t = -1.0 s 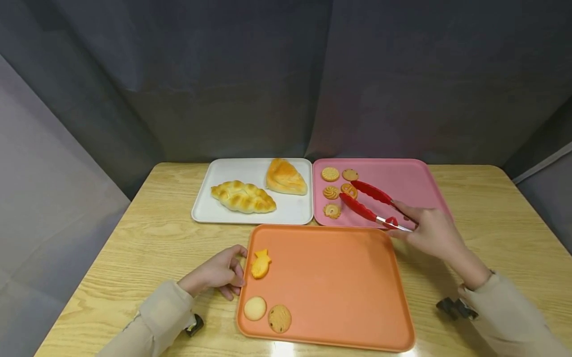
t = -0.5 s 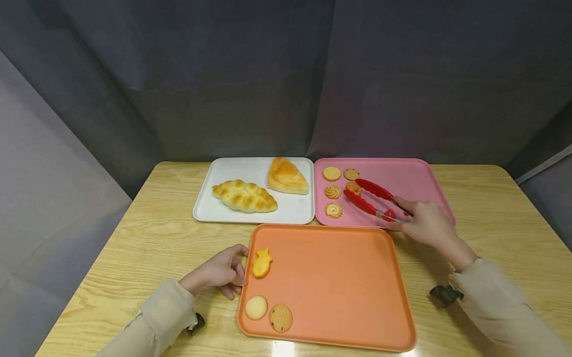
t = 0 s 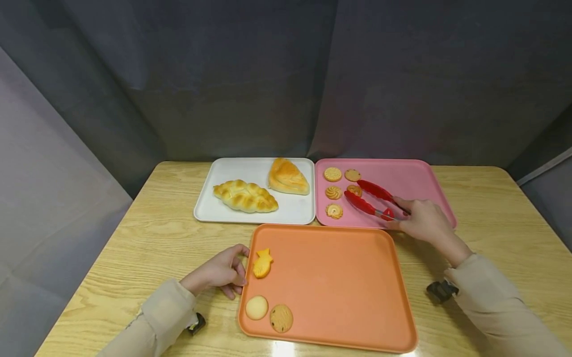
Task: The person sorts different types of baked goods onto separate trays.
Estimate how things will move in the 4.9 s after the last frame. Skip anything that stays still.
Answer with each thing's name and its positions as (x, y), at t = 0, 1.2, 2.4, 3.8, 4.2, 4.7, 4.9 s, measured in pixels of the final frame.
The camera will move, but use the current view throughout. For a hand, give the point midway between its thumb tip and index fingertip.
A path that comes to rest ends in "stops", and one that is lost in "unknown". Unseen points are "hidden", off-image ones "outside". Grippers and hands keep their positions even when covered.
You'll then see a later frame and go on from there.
red kitchen tongs: (382, 205) (365, 228) (329, 254) (302, 264) (306, 261) (311, 260) (314, 258)
yellow fish-shaped cookie: (263, 264) (263, 264) (263, 264) (263, 264) (267, 258) (272, 255) (274, 251)
right hand: (393, 209) (379, 231) (344, 253) (315, 263) (318, 261) (324, 259) (327, 259)

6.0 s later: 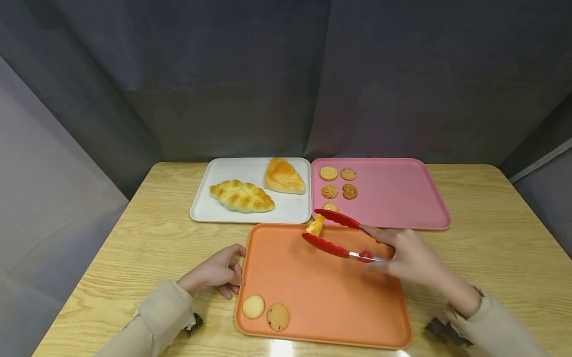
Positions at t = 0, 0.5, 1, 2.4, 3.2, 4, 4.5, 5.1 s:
red kitchen tongs: (355, 243) (376, 238) (392, 233) (389, 227) (365, 255) (339, 287) (328, 298) (326, 295)
yellow fish-shaped cookie: (316, 226) (338, 218) (356, 213) (350, 209) stops
right hand: (368, 245) (389, 241) (403, 238) (401, 231) (380, 257) (353, 284) (342, 293) (340, 290)

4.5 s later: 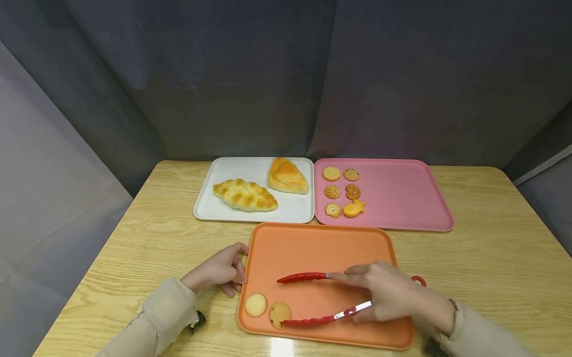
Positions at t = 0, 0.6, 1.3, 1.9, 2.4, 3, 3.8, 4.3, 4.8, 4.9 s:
red kitchen tongs: (331, 297) (328, 294) (325, 299) (331, 287) (342, 268) (358, 243) (385, 216) (397, 199) (399, 189) (399, 190)
chocolate chip cookie: (280, 314) (278, 307) (279, 305) (285, 287) (296, 262) (316, 226) (351, 191) (367, 175) (372, 168) (372, 169)
right hand: (345, 293) (343, 290) (340, 297) (347, 286) (356, 270) (372, 247) (398, 219) (409, 203) (410, 194) (409, 193)

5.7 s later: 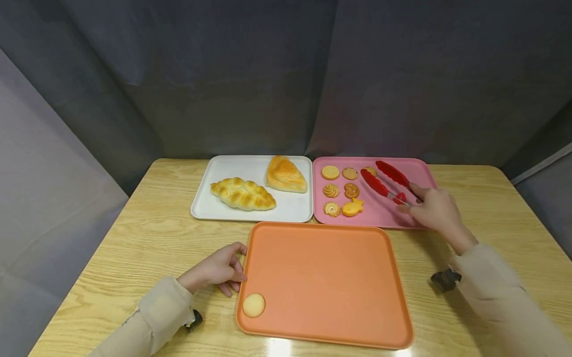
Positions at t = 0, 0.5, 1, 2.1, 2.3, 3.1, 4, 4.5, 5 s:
red kitchen tongs: (397, 190) (388, 206) (374, 222) (327, 277) (320, 283) (298, 299) (300, 293) (316, 287) (336, 271)
plain pale round cookie: (254, 304) (254, 304) (254, 304) (254, 304) (254, 304) (254, 304) (260, 294) (275, 284) (296, 263)
right hand: (408, 195) (401, 211) (387, 228) (342, 276) (335, 283) (313, 296) (316, 293) (332, 287) (350, 273)

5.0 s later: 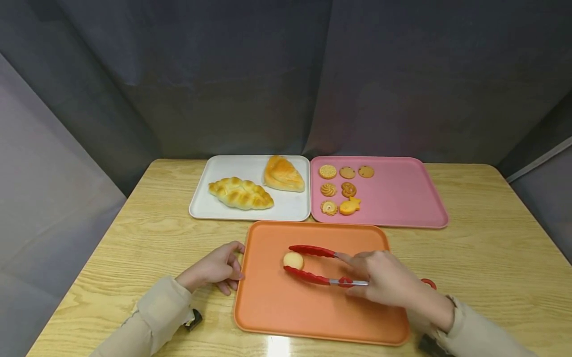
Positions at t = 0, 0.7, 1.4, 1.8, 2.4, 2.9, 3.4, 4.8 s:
red kitchen tongs: (333, 269) (360, 248) (386, 226) (394, 213) (396, 201) (401, 207) (423, 232) (454, 279)
plain pale round cookie: (293, 261) (321, 233) (350, 208) (360, 195) (368, 187) stops
right hand: (347, 270) (375, 256) (398, 232) (406, 218) (406, 206) (413, 211) (435, 236) (467, 283)

